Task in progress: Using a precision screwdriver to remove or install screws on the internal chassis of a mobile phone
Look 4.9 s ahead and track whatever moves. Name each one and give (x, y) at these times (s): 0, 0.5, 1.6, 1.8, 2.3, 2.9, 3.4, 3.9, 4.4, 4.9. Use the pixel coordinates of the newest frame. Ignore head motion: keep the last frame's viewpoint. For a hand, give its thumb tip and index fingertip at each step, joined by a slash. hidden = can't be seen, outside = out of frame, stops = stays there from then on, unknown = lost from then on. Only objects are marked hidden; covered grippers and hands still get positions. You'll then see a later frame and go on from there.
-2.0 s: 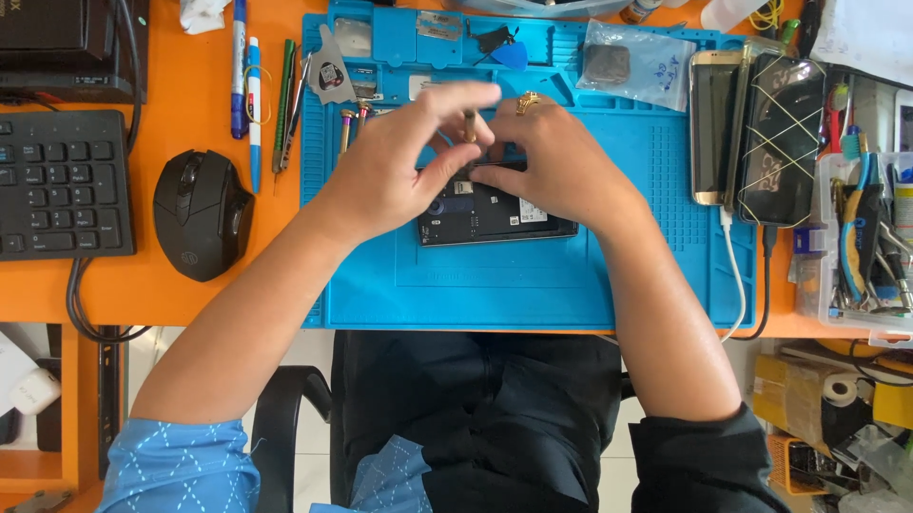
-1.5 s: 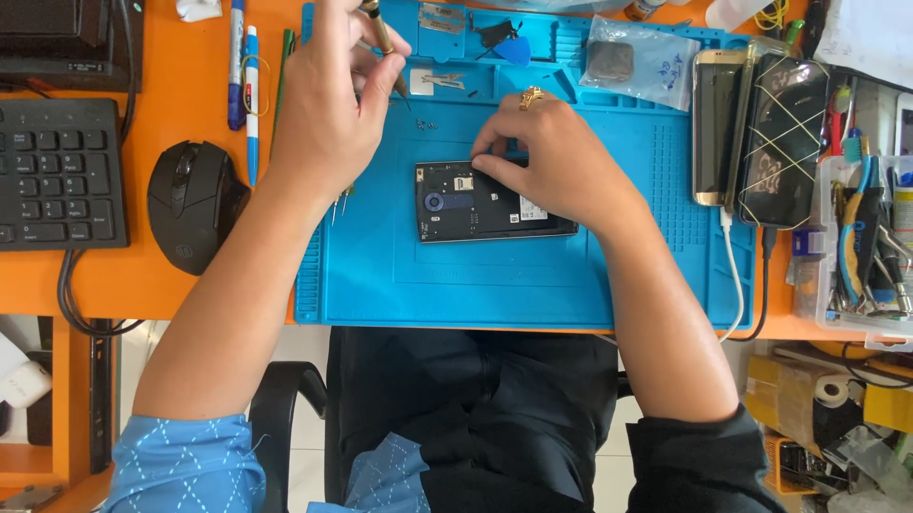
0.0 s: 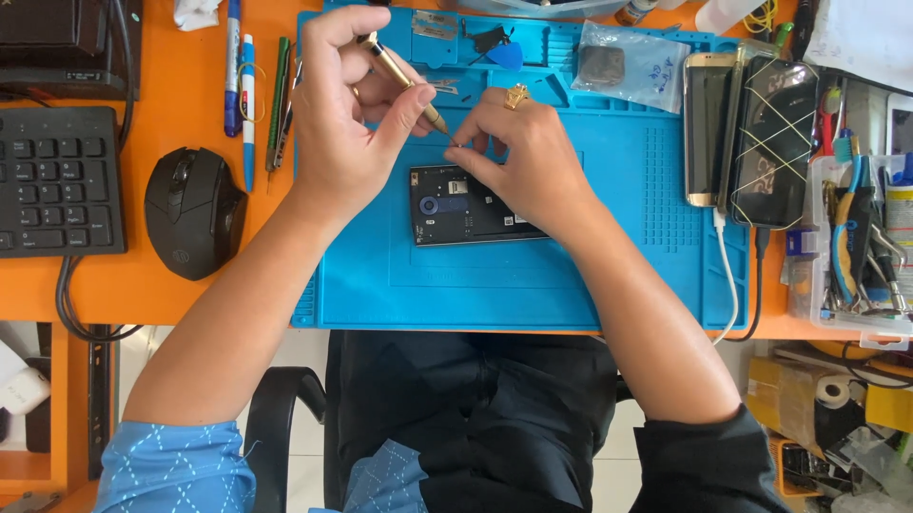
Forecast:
gold precision screwdriver: (409, 88) (406, 87) (482, 202) (484, 204) hidden hidden hidden hidden hidden hidden
left hand: (434, 91)/(386, 30) (427, 91)/(382, 33) (491, 225)/(502, 183) (491, 222)/(501, 187) (499, 233)/(512, 211) (491, 226)/(501, 214) (489, 229)/(498, 221) (493, 228)/(499, 215) (499, 240)/(503, 215) (494, 242)/(503, 215)
right hand: (446, 153)/(459, 151) (446, 152)/(463, 153) (490, 172)/(466, 174) (489, 176)/(463, 167) (481, 168)/(467, 171) (478, 170)/(484, 177) (477, 172)/(478, 174) (474, 172)/(476, 174) (476, 172)/(478, 169) (485, 168)/(482, 170)

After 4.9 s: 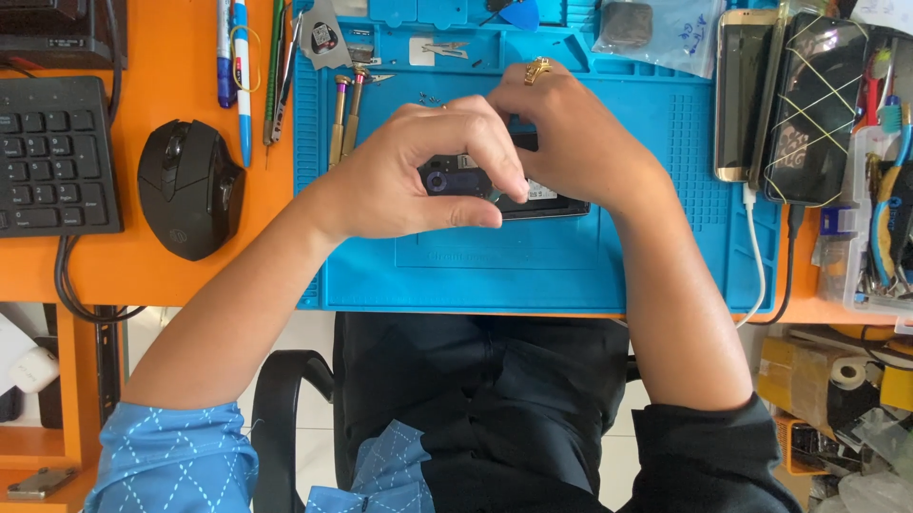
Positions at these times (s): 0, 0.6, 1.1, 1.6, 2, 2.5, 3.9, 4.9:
gold precision screwdriver: hidden hidden (453, 154) (379, 75) hidden hidden (380, 33) (407, 54)
black phone with exposed chassis: (502, 180) (504, 176) (504, 179) (504, 179) (505, 176) (503, 141) (522, 175) (523, 179)
left hand: (507, 224)/(517, 194) (508, 215)/(523, 200) (461, 118)/(462, 90) (365, 17)/outside (415, 47)/(452, 70) (464, 137)/(445, 138) outside (387, 15)/outside
right hand: (497, 143)/(493, 145) (491, 146)/(485, 144) (496, 158)/(484, 131) (530, 147)/(519, 137) (527, 136)/(528, 137) (512, 100)/(540, 70) (488, 232)/(464, 120) (458, 131)/(458, 102)

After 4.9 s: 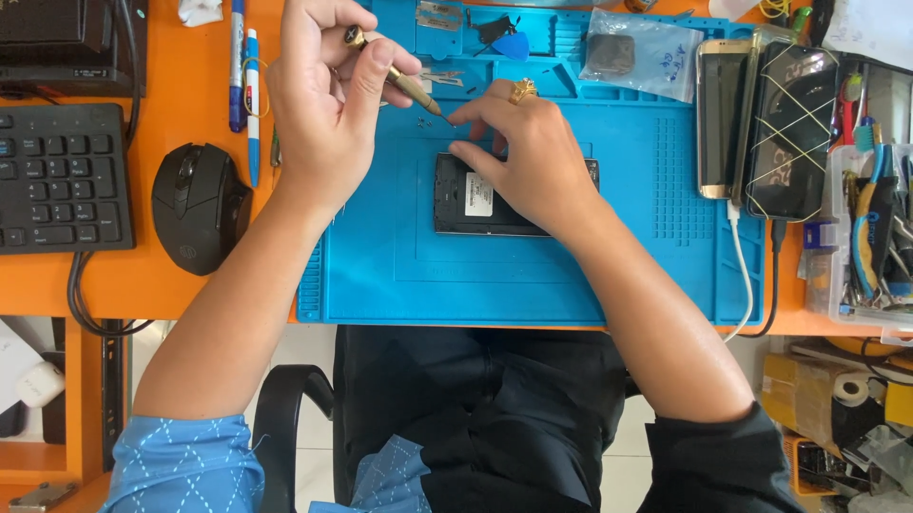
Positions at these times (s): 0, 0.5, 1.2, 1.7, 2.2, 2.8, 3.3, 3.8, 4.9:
gold precision screwdriver: (404, 81) (409, 86) (416, 89) (426, 136) (434, 144) (436, 150) (438, 140) (437, 154) (438, 164)
left hand: (385, 48)/(372, 30) (392, 54)/(379, 40) (411, 68)/(392, 41) (444, 127)/(434, 89) (453, 142)/(446, 113) (448, 132)/(440, 112) (451, 150)/(445, 128) (441, 132)/(441, 128) (454, 152)/(443, 132)
right hand: (454, 151)/(454, 124) (456, 142)/(465, 138) (456, 137)/(468, 133) (463, 165)/(454, 138) (467, 165)/(465, 150) (463, 165)/(457, 145) (465, 165)/(480, 160) (466, 165)/(473, 157) (465, 165)/(467, 151)

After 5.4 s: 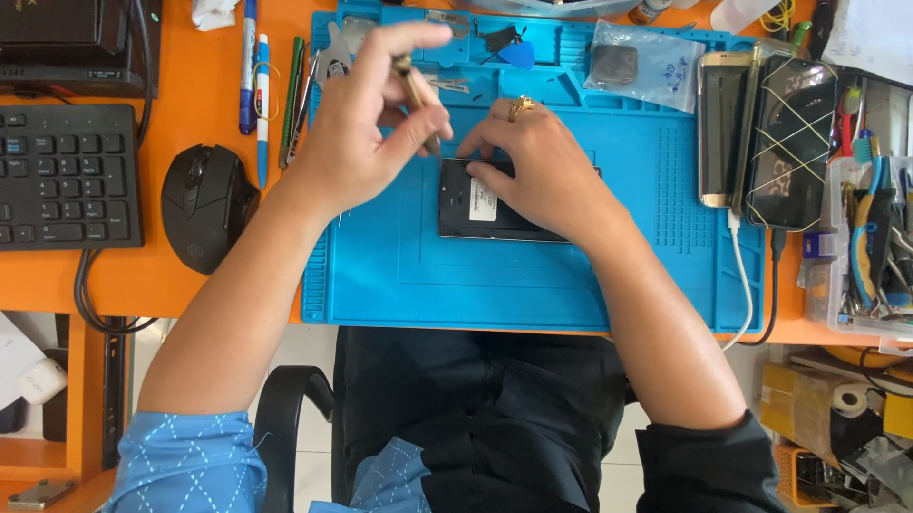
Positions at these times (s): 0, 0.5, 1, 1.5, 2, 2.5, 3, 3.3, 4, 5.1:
gold precision screwdriver: (419, 108) (385, 70) (389, 76) (395, 80) (407, 89) (408, 89) (406, 88) (407, 90) (427, 113) (441, 128)
left hand: (448, 113)/(442, 37) (407, 57)/(384, 25) (410, 62)/(385, 15) (418, 69)/(389, 22) (432, 84)/(410, 27) (436, 88)/(409, 29) (430, 85)/(403, 25) (430, 84)/(403, 26) (456, 122)/(443, 64) (456, 113)/(457, 88)
right hand: (471, 169)/(465, 153) (472, 162)/(467, 151) (474, 158)/(466, 149) (462, 146)/(457, 119) (460, 147)/(469, 140) (460, 147)/(469, 142) (461, 145)/(470, 141) (460, 147)/(469, 140) (476, 139)/(476, 135) (472, 136)/(481, 139)

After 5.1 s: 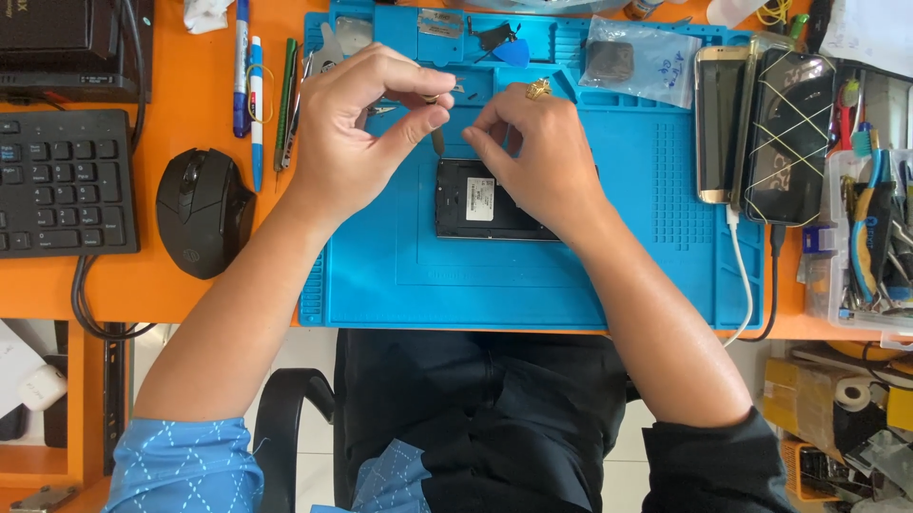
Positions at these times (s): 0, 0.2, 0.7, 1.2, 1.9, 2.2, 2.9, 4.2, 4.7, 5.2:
gold precision screwdriver: (435, 128) (441, 125) (433, 125) hidden hidden hidden (403, 106) hidden hidden (423, 162)
left hand: (450, 112)/(450, 88) (455, 126)/(460, 93) (443, 106)/(449, 81) (450, 125)/(453, 96) (450, 134)/(454, 95) (436, 112)/(434, 78) (420, 90)/(395, 66) (438, 136)/(439, 129) (433, 159)/(461, 140) (453, 160)/(470, 141)
right hand: (468, 136)/(477, 138) (468, 134)/(477, 136) (472, 128)/(471, 134) (473, 130)/(472, 133) (469, 135)/(471, 139) (463, 140)/(472, 136) (452, 145)/(475, 140) (466, 218)/(468, 126) stops

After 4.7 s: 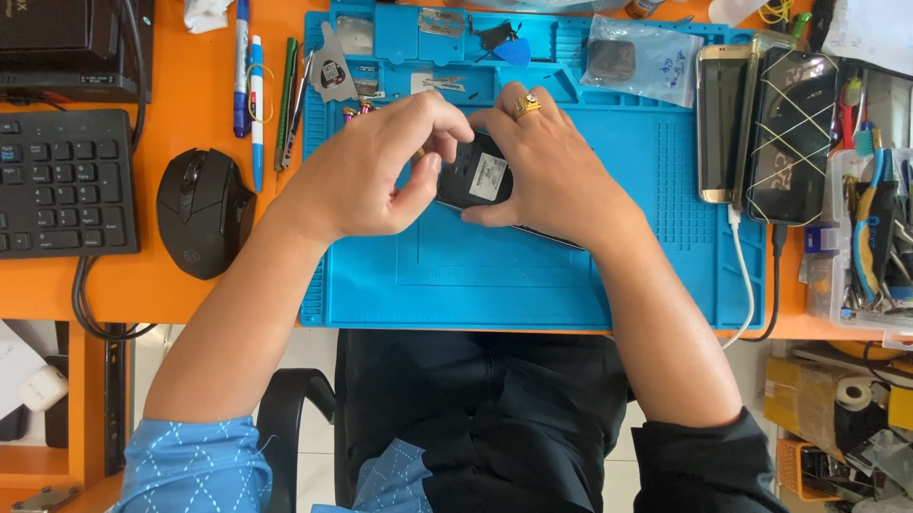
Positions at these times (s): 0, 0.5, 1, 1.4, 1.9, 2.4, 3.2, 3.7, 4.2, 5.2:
gold precision screwdriver: hidden (424, 162) (424, 167) (405, 135) (381, 92) (385, 94) (393, 104) (388, 99) (388, 103) (426, 169)
left hand: (433, 159)/(462, 140) (453, 160)/(470, 140) (445, 176)/(471, 143) (439, 162)/(462, 131) (399, 78)/(397, 47) (390, 66)/(374, 28) (407, 83)/(388, 45) (403, 79)/(379, 48) (401, 82)/(379, 48) (447, 170)/(454, 158)
right hand: (464, 220)/(472, 130) (465, 218)/(473, 131) (465, 218)/(473, 136) (466, 220)/(475, 128) (454, 222)/(453, 144) (456, 156)/(454, 126) (448, 152)/(457, 147) (452, 144)/(463, 141) (448, 152)/(467, 142) (467, 137)/(473, 136)

